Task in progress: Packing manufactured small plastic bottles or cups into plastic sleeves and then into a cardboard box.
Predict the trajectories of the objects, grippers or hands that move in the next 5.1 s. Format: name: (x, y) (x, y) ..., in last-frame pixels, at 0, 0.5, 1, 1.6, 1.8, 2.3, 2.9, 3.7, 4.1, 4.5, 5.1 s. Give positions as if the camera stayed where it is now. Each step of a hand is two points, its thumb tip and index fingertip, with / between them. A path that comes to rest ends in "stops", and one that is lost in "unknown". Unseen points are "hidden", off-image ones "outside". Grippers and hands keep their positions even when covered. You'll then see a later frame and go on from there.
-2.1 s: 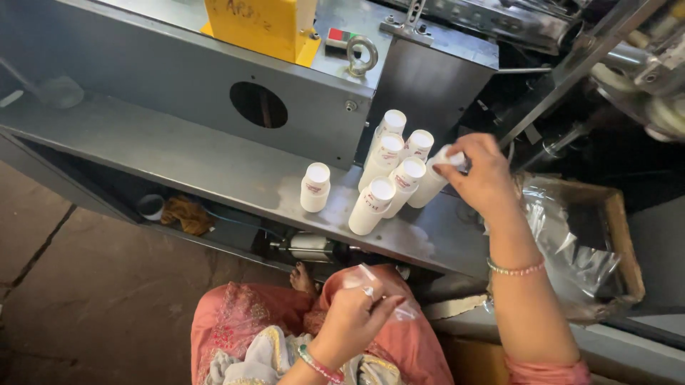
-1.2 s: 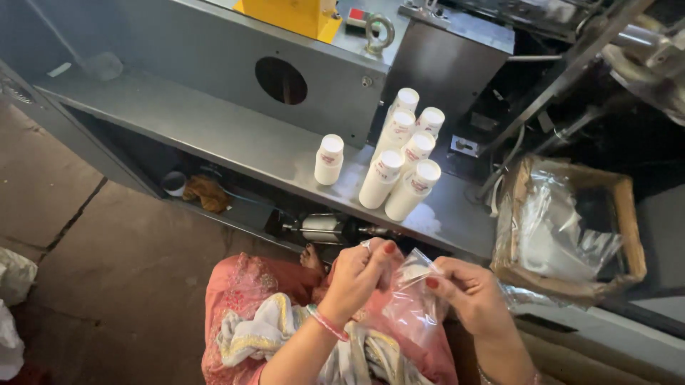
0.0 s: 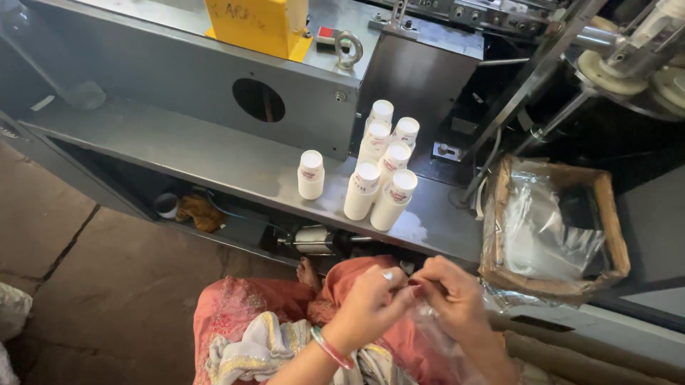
stack of white paper cups: (393, 200) (393, 200) (377, 273) (443, 349) (433, 361) hidden hidden hidden hidden hidden hidden
stack of white paper cups: (393, 163) (393, 163) (393, 163) (393, 163) (393, 163) (393, 163) (393, 163) (393, 163) (393, 163) (393, 163) (391, 194)
clear plastic sleeve: (437, 332) (462, 233) (383, 278) (456, 332) (434, 360) hidden hidden hidden hidden hidden hidden
clear plastic sleeve: hidden hidden hidden hidden hidden hidden (528, 237) (500, 292) (471, 275) (389, 262) (401, 302)
left hand: (412, 291)/(402, 298) (394, 211)/(398, 211) (360, 249)/(362, 245) (448, 321)/(449, 295) (455, 337)/(447, 316) (428, 296)/(430, 298) (420, 282)/(422, 280) (475, 316)/(479, 302) (421, 288)/(426, 286) (362, 234)/(366, 231) (392, 280)/(386, 277)
right hand: (410, 287)/(414, 287) (427, 184)/(427, 184) (391, 231)/(391, 226) (491, 281)/(489, 277) (464, 339)/(474, 324) (567, 274)/(568, 268) (539, 256)/(538, 252) (581, 270)/(568, 270) (536, 298)/(508, 279) (403, 257)/(401, 253) (398, 188)/(410, 175)

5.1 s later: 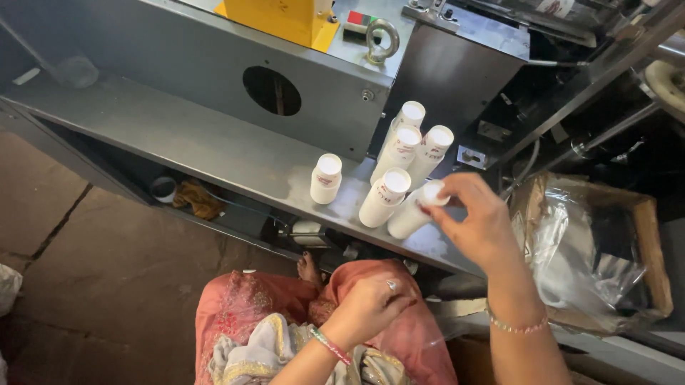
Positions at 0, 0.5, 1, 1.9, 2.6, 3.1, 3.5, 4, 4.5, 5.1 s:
stack of white paper cups: (416, 210) (413, 217) (413, 217) (412, 219) (477, 373) outside hidden hidden hidden hidden
stack of white paper cups: (429, 153) (429, 153) (429, 153) (429, 153) (429, 153) (429, 153) (429, 153) (429, 153) (429, 153) (413, 199)
clear plastic sleeve: (420, 326) (433, 337) (433, 339) (471, 193) (482, 367) outside hidden hidden hidden hidden
clear plastic sleeve: hidden hidden hidden hidden hidden (562, 348) (545, 346) (478, 348) (405, 301) (377, 250)
left hand: (410, 301)/(403, 297) (425, 308)/(445, 287) (431, 312)/(421, 324) (392, 221)/(393, 221) (472, 331)/(474, 319) (534, 354)/(517, 341) (513, 344)/(506, 337) (445, 320)/(445, 317) (392, 267)/(379, 274) (373, 219)/(374, 215)
right hand: (425, 204)/(440, 191) (439, 312)/(432, 290) (446, 316)/(444, 316) (432, 208)/(427, 196) (518, 317)/(516, 313) outside outside (479, 327)/(477, 328) (443, 210)/(443, 204) (400, 226)/(412, 203)

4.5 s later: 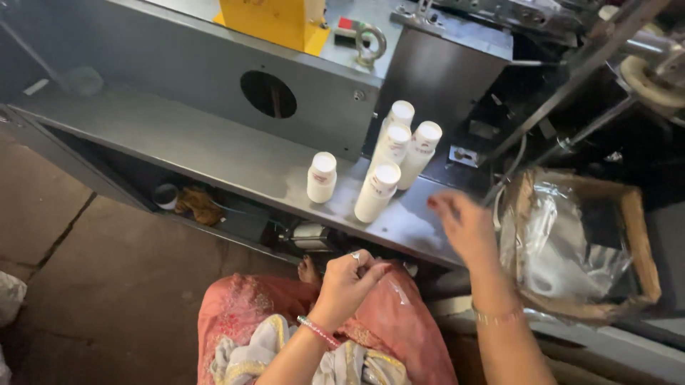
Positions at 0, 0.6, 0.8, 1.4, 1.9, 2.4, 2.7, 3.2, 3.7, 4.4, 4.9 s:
stack of white paper cups: (418, 154) (405, 197) (401, 197) (397, 196) (397, 201) (398, 214) (403, 211) (402, 204) (399, 206) (361, 368) outside
clear plastic sleeve: (396, 294) (370, 246) (370, 249) (409, 311) (362, 300) hidden hidden hidden hidden hidden hidden
left hand: (384, 261)/(371, 269) (366, 216)/(367, 212) (367, 216)/(366, 214) (407, 275)/(418, 253) (351, 253)/(363, 251) (372, 208)/(351, 193) (369, 211)/(355, 192) (364, 219)/(355, 193) (361, 218)/(351, 198) (351, 321)/(358, 309) outside
right hand: (433, 207)/(433, 201) (393, 224)/(405, 201) (389, 228)/(403, 203) (406, 284)/(397, 257) (415, 199)/(407, 185) (400, 226)/(402, 195) (386, 227)/(403, 197) (372, 219)/(403, 193) (386, 231)/(406, 209) outside/(353, 356) outside/(391, 362)

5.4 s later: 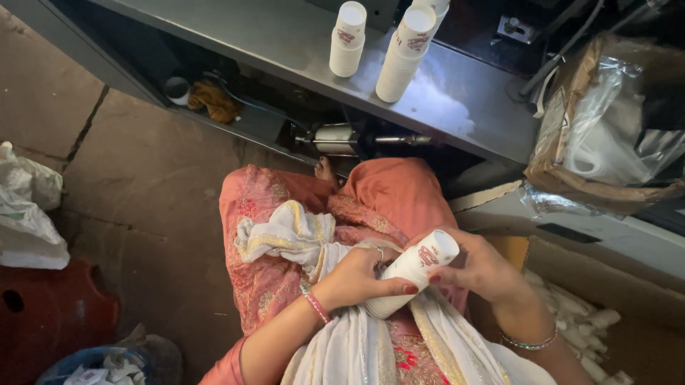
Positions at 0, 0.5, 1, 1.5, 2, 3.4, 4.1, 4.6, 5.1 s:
stack of white paper cups: (412, 274) (414, 270) (417, 267) (420, 255) (443, 224) (499, 184) (513, 184) (506, 176) (497, 144)
left hand: (412, 292)/(405, 266) (411, 294)/(403, 266) (409, 296)/(400, 269) (402, 283)/(391, 264) (416, 257)/(396, 231) (444, 224)/(431, 174) (442, 212)/(438, 164) (442, 211)/(435, 154) (435, 174)/(433, 135)
right hand: (437, 273)/(421, 245) (433, 277)/(418, 247) (435, 276)/(422, 244) (433, 272)/(425, 234) (449, 245)/(441, 204) (485, 205)/(487, 166) (495, 207)/(513, 160) (496, 199)/(506, 154) (460, 166)/(478, 122)

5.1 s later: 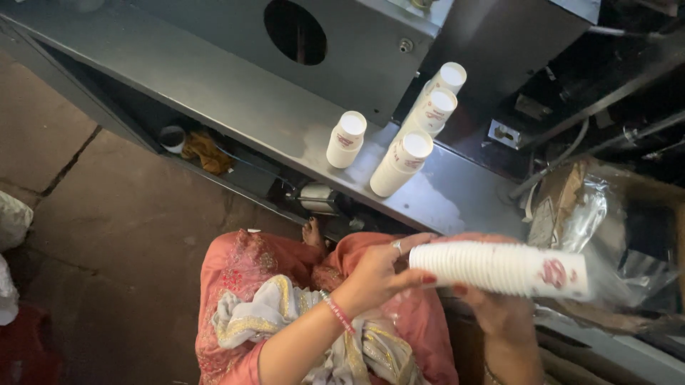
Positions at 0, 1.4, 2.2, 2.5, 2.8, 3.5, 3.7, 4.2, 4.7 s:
stack of white paper cups: (498, 268) (434, 169) stops
stack of white paper cups: (430, 114) (455, 118) (465, 193) (465, 193) (465, 193) (465, 193) (465, 193) (465, 193) (429, 249)
clear plastic sleeve: (412, 305) (377, 272) (414, 307) (422, 318) (442, 320) (433, 313) (444, 304) (499, 220) (432, 253)
left hand: (433, 283)/(432, 237) (389, 247)/(385, 246) (425, 257)/(422, 256) (411, 257)/(412, 258) (424, 286)/(426, 287) (424, 276)/(426, 293) (447, 295)/(431, 300) (461, 203)/(465, 198) (408, 219)/(409, 218)
right hand: (461, 285)/(479, 241) (462, 114)/(476, 99) (426, 305)/(431, 277) (445, 312)/(434, 307) (474, 321)/(462, 322) (456, 285)/(448, 287) (439, 271)/(439, 271) (511, 176)/(512, 173) (451, 211)/(456, 200)

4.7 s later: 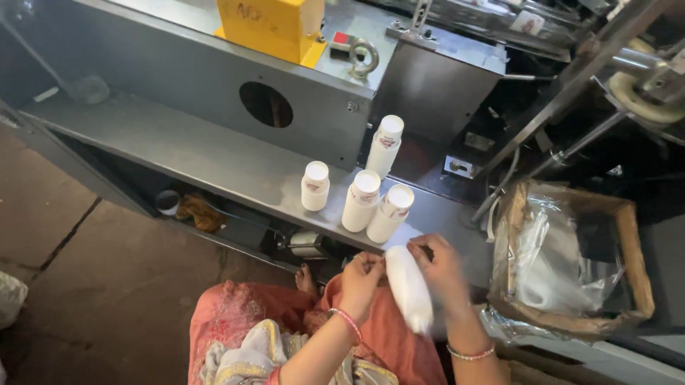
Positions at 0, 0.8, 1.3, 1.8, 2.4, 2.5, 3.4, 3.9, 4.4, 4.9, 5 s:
stack of white paper cups: (408, 287) (421, 380) outside hidden hidden hidden hidden hidden hidden hidden hidden
stack of white paper cups: (384, 145) (384, 145) (384, 145) (384, 145) (384, 145) (384, 145) (382, 142) (425, 218) stops
clear plastic sleeve: (411, 291) (421, 379) outside hidden hidden hidden hidden hidden hidden hidden hidden
clear plastic sleeve: hidden hidden hidden (540, 247) (514, 347) (481, 334) (394, 290) (406, 309) (421, 331) (422, 353) (428, 351)
left hand: (384, 260)/(385, 259) outside/(443, 359) (450, 349)/(450, 346) (424, 329)/(421, 334) (450, 303)/(448, 290) (447, 305)/(447, 284) (384, 285)/(385, 285) (398, 303)/(404, 297) (405, 315)/(419, 297) (410, 304)/(414, 318) (422, 311)/(418, 327)
right hand: (422, 249)/(425, 238) (470, 359)/(474, 346) outside/(606, 381) (541, 248)/(542, 247) (534, 307)/(523, 306) (507, 313)/(498, 313) (380, 160)/(394, 139) (414, 236)/(432, 215) (421, 321)/(416, 297) (444, 320)/(436, 322) (433, 322)/(431, 321)

